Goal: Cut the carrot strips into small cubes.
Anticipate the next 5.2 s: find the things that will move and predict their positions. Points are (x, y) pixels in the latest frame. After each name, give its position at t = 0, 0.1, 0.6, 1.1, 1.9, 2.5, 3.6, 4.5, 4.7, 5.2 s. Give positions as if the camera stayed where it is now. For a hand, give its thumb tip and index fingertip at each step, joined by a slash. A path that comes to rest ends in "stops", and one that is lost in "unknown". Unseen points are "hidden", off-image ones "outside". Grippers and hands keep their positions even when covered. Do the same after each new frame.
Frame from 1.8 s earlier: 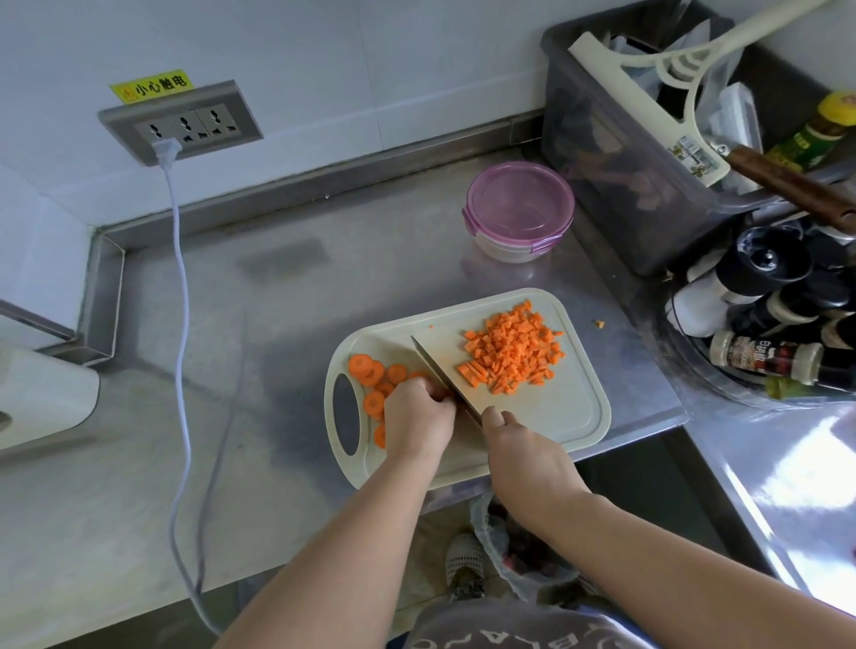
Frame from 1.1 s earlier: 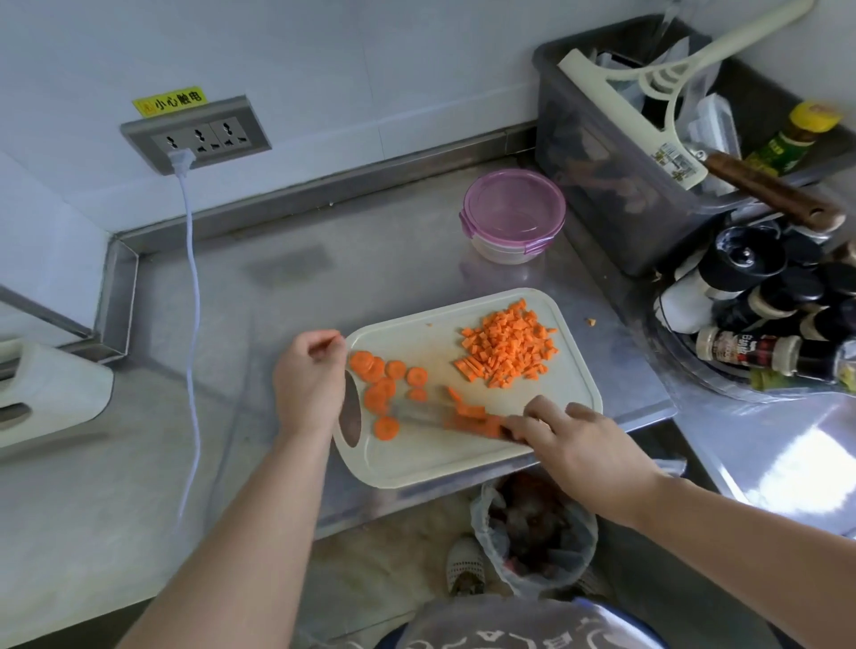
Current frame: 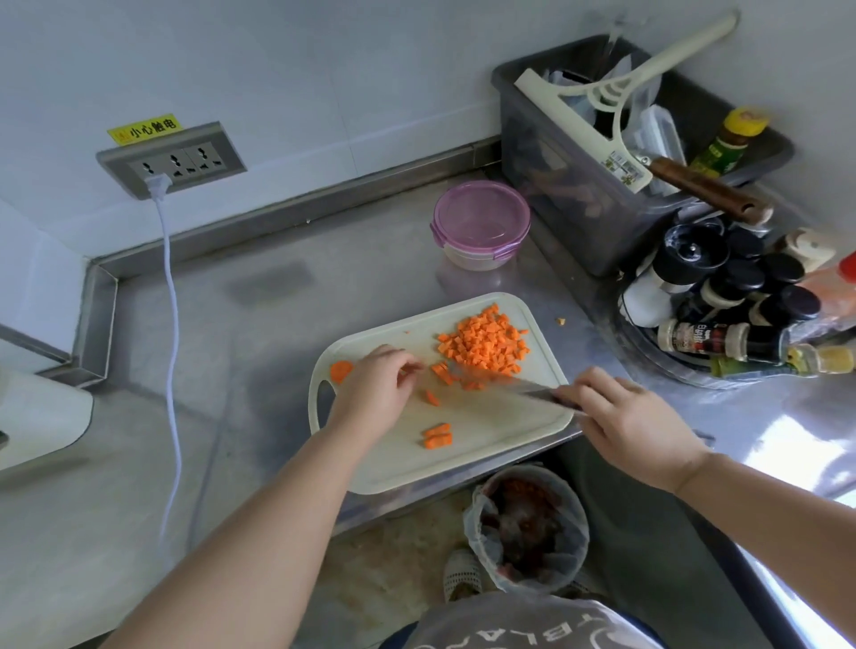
kitchen knife with black handle: (518, 385) (539, 352) (547, 327) (536, 324) (522, 339) (517, 343) (500, 366) (486, 367) (485, 368) (470, 387)
left hand: (413, 371)/(422, 362) (425, 374)/(441, 356) (439, 370)/(452, 354) (443, 374)/(457, 355) (442, 379)/(441, 364) (432, 375)/(425, 367) (449, 432)/(444, 412) (443, 400)/(435, 399) (444, 394)/(430, 387) (439, 387)/(429, 377)
right hand: (577, 410)/(556, 386) (576, 382)/(560, 364) (578, 366)/(568, 347) (570, 367)/(558, 348) (555, 374)/(542, 358) (550, 376)/(537, 359) (532, 396)/(516, 377) (520, 395)/(504, 377) (517, 394)/(502, 377) (503, 407)/(488, 390)

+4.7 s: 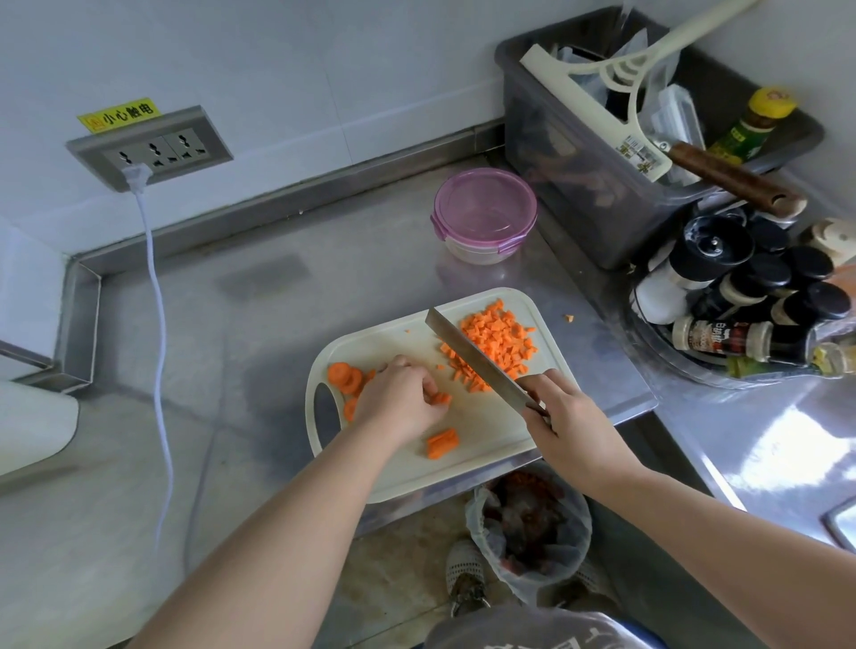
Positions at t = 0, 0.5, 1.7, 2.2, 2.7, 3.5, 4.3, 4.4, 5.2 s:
kitchen knife with black handle: (491, 371) (476, 391) (464, 379) (457, 393) (458, 394) (456, 394) (469, 380) (479, 367) (501, 383)
left hand: (448, 397)/(433, 389) (442, 389)/(431, 379) (445, 385)/(433, 382) (436, 388)/(429, 389) (435, 385)/(428, 387) (435, 387)/(427, 388) (437, 382)/(431, 381) (446, 371)/(442, 368) (434, 356)/(468, 366)
right hand: (525, 399)/(509, 380) (510, 412)/(494, 393) (520, 439)/(489, 402) (511, 451)/(483, 417) (516, 452)/(486, 420) (511, 449)/(485, 422) (527, 436)/(497, 411) (530, 419)/(502, 397) (591, 434)/(534, 393)

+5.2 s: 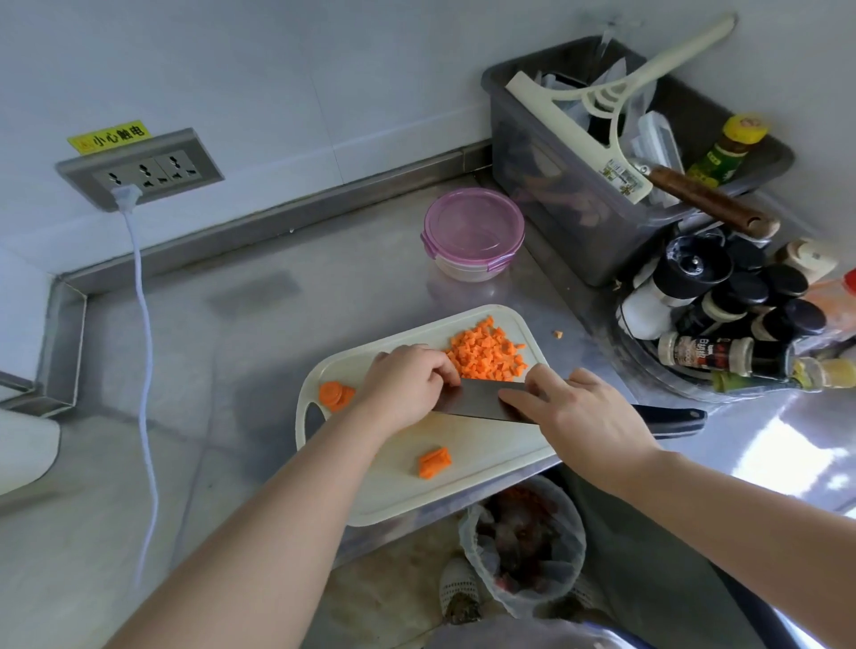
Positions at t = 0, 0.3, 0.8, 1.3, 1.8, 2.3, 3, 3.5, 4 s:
kitchen knife with black handle: (492, 400) (485, 389) (475, 394) (457, 403) (446, 400) stops
bundle of carrot strips: (433, 462) (433, 462) (437, 459) (429, 406) (424, 406) stops
left hand: (425, 374)/(460, 384) (388, 344)/(414, 330) (441, 461)/(436, 441) (425, 406)/(416, 393) (418, 408)/(412, 393) (427, 403)/(419, 395) stops
right hand: (582, 451)/(525, 411) (561, 441)/(518, 402) (519, 419)/(492, 397) (494, 427)/(470, 411) (483, 433)/(461, 402) (485, 437)/(464, 407) (495, 455)/(469, 423) (500, 462)/(469, 427) (490, 446)/(467, 421)

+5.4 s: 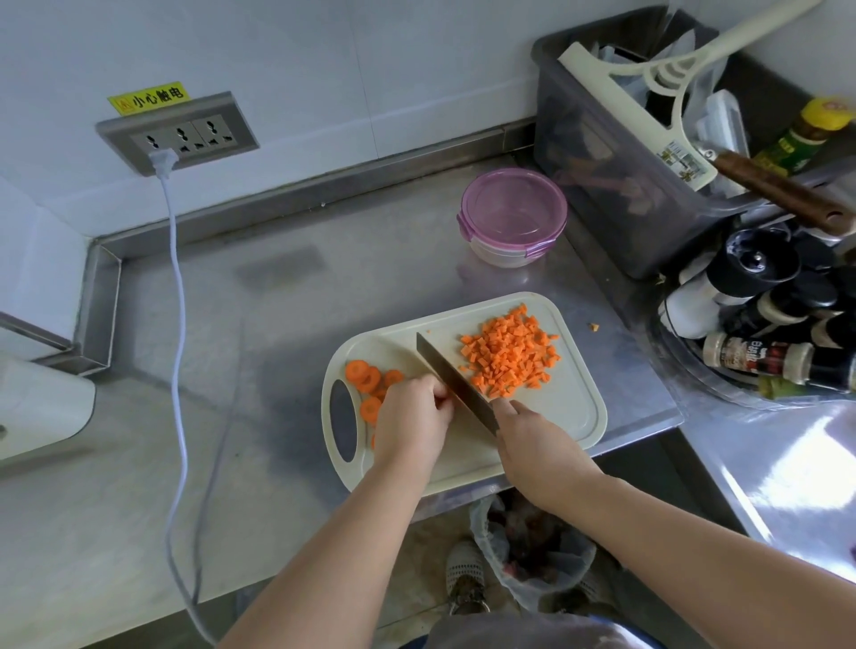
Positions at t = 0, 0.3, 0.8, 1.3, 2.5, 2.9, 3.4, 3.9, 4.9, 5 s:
kitchen knife with black handle: (465, 389) (470, 385) (458, 395) (455, 397) (514, 356) (531, 378) (533, 350) (550, 338) (483, 377) (484, 375)
left hand: (447, 391)/(446, 389) (450, 392)/(444, 391) (441, 395)/(435, 395) (439, 390)/(433, 393) (413, 327)/(421, 316) (469, 351)/(506, 360) (408, 301)/(437, 275) (479, 390)/(500, 337) (362, 384)/(373, 354) (363, 384)/(373, 358)
right hand: (509, 439)/(492, 414) (515, 434)/(500, 409) (508, 450)/(486, 420) (507, 457)/(483, 424) (568, 398)/(541, 367) (609, 428)/(557, 388) (573, 377)/(550, 380) (571, 366)/(563, 375) (509, 402)/(496, 402) (509, 403)/(498, 401)

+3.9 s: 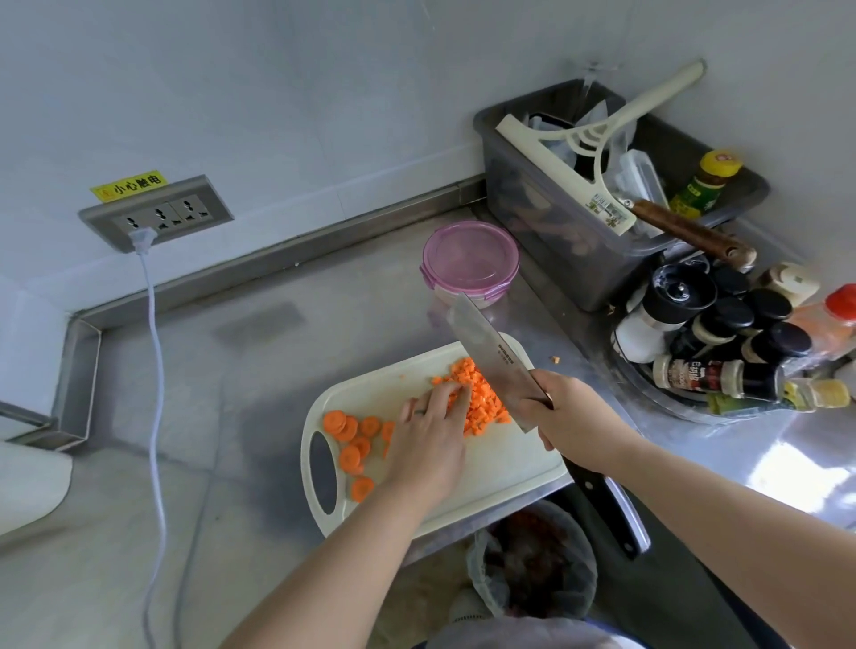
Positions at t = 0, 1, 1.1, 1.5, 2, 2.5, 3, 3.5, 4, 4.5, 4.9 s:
kitchen knife with black handle: (508, 375) (452, 417) (453, 415) (450, 418) (452, 414) (452, 432) (456, 437) (449, 444) (451, 427) (442, 429) (440, 428)
stack of round carrot slices: (336, 423) (341, 424) (340, 424) (313, 419) (344, 421) (427, 476) (421, 476) (428, 469) (425, 455) (430, 446) (431, 445)
left hand: (451, 430)/(466, 377) (340, 434)/(350, 403) (341, 433)/(350, 407) (325, 425)/(322, 398) (347, 419)/(345, 389) (429, 474)/(435, 440) (433, 480)/(420, 455) (436, 469)/(426, 443) (424, 457)/(417, 419) (427, 451)/(425, 430) (434, 444)/(431, 439)
right hand: (530, 400)/(524, 409) (478, 439)/(466, 440) (478, 440)/(468, 439) (471, 439)/(462, 441) (475, 437)/(465, 438) (482, 459)/(487, 469) (486, 465)/(489, 476) (479, 470)/(468, 464) (478, 454)/(473, 457) (472, 468)/(460, 448) (486, 475)/(464, 450)

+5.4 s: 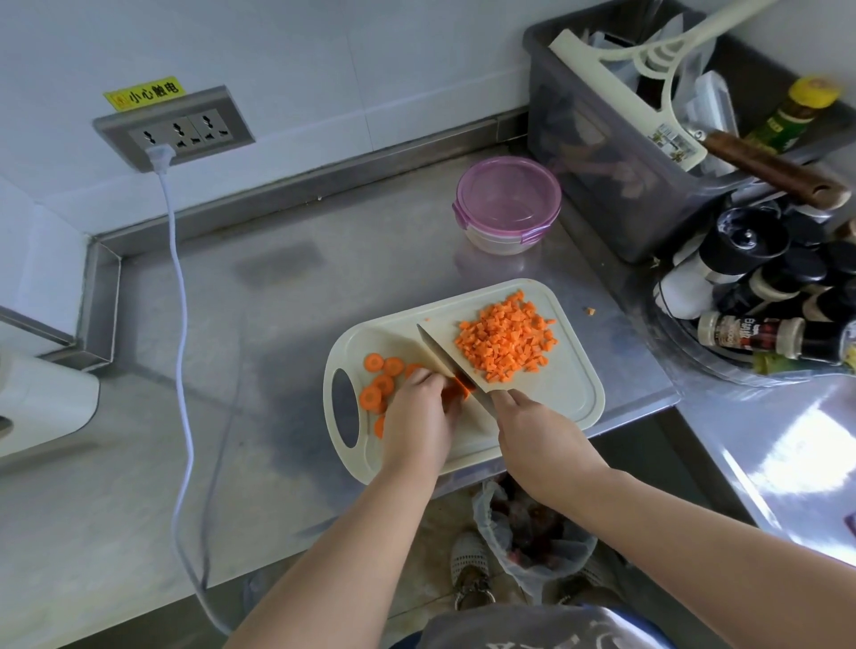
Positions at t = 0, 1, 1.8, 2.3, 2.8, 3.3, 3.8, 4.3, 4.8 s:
kitchen knife with black handle: (464, 377) (481, 388) (522, 409) (510, 353) (488, 371) (480, 374) (489, 368) (517, 363) (532, 360)
left hand: (459, 386)/(453, 382) (378, 351)/(379, 339) (434, 353)/(445, 355) (444, 355)/(444, 350) (439, 355)/(432, 348) (438, 352)/(432, 350) (443, 351)/(439, 353) (397, 311)/(434, 305) (413, 316)/(432, 299)
right hand: (511, 428)/(490, 404) (558, 438)/(515, 397) (626, 447)/(572, 410) (543, 382)/(540, 389) (539, 418)/(518, 395) (536, 425)/(505, 393) (546, 422)/(517, 392) (612, 446)/(565, 391) (577, 390)/(549, 366)

